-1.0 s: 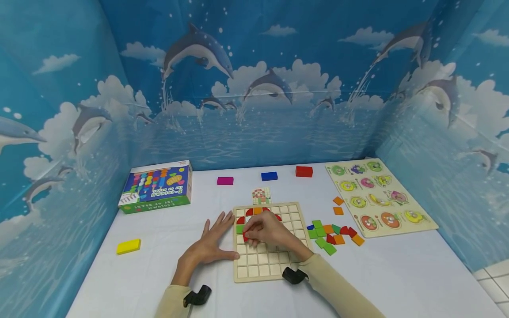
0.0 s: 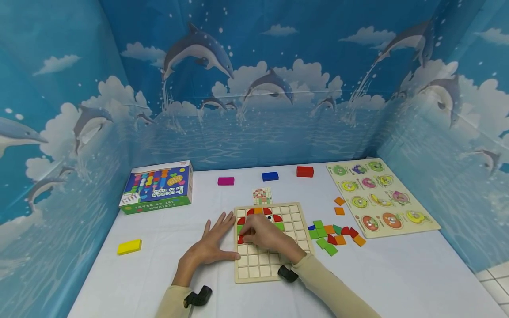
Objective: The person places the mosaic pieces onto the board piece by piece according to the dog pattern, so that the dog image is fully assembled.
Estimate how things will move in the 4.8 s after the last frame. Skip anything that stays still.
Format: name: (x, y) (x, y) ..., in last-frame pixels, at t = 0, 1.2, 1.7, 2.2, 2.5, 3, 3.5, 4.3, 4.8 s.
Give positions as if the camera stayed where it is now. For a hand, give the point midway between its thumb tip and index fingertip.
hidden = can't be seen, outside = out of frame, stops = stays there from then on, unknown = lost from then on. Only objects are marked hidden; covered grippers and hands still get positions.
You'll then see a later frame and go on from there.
red quarter-circle tile: (346, 231) (346, 231) (346, 230) (346, 229) (346, 229) (346, 221) (313, 222) (261, 239) (250, 237)
right hand: (249, 238) (274, 231) (334, 228) (351, 231) (353, 233) (352, 226) (320, 229) (268, 239) (257, 235)

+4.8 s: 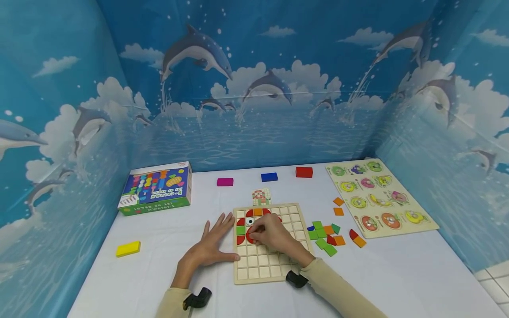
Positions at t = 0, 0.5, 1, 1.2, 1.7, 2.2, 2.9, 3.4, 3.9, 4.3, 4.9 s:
orange square tile: (338, 201) (338, 201) (338, 201) (338, 201) (338, 201) (337, 201) (337, 200) (335, 201) (334, 202) (321, 206) (278, 223)
right hand: (256, 236) (257, 237) (257, 239) (258, 238) (276, 225) (339, 197) (345, 202) (346, 203) (344, 201) (331, 202) (287, 220)

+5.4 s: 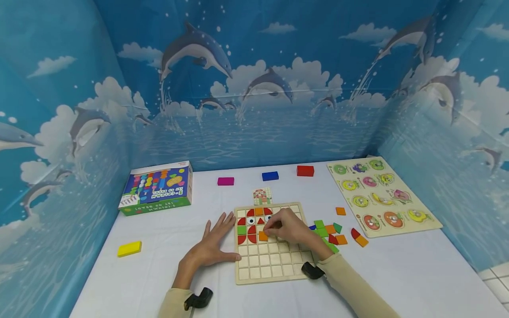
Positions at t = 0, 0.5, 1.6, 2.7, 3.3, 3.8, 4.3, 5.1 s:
red quarter-circle tile: (355, 233) (355, 233) (355, 233) (355, 233) (354, 233) (357, 231) (328, 227) (281, 239)
right hand: (272, 233) (269, 235) (289, 217) (339, 217) (356, 232) (358, 234) (331, 231) (289, 238)

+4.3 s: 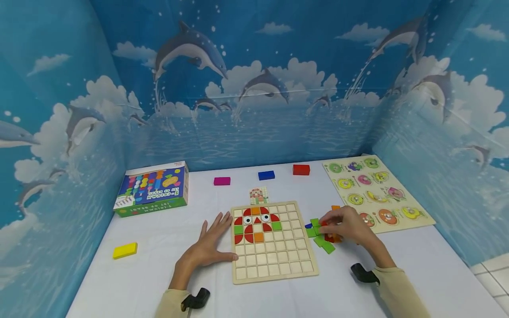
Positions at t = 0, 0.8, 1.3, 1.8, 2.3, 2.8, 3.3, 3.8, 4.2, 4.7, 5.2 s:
red quarter-circle tile: (324, 224) (278, 237) (273, 234) (273, 234) (272, 234) (274, 237) (275, 237) (273, 236) (271, 236) stops
right hand: (327, 228) (285, 236) (282, 235) (279, 239) (279, 236) (281, 241) (281, 241) (279, 237) (276, 235) (277, 237) (274, 239)

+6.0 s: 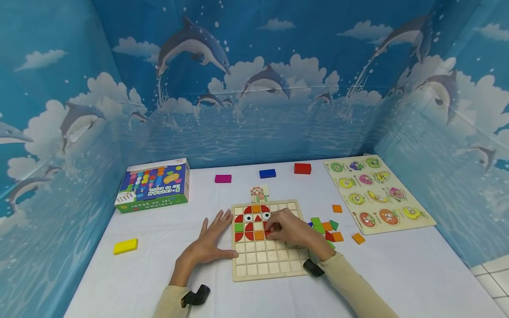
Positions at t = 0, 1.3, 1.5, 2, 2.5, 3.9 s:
red quarter-circle tile: (329, 237) (329, 237) (329, 237) (329, 236) (321, 235) (300, 231)
right hand: (274, 235) (311, 226) (329, 231) (339, 237) (334, 238) (306, 236)

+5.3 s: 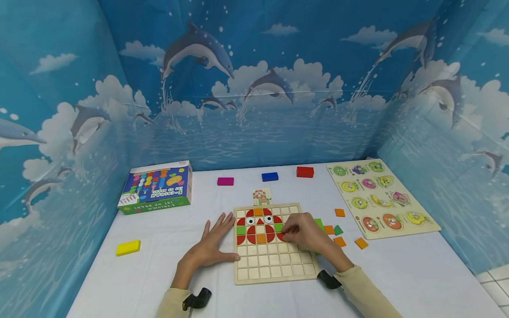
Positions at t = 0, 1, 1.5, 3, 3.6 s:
light green square tile: (318, 222) (318, 222) (318, 222) (321, 226) (277, 239)
right hand: (289, 235) (294, 231) (320, 220) (327, 226) (284, 235)

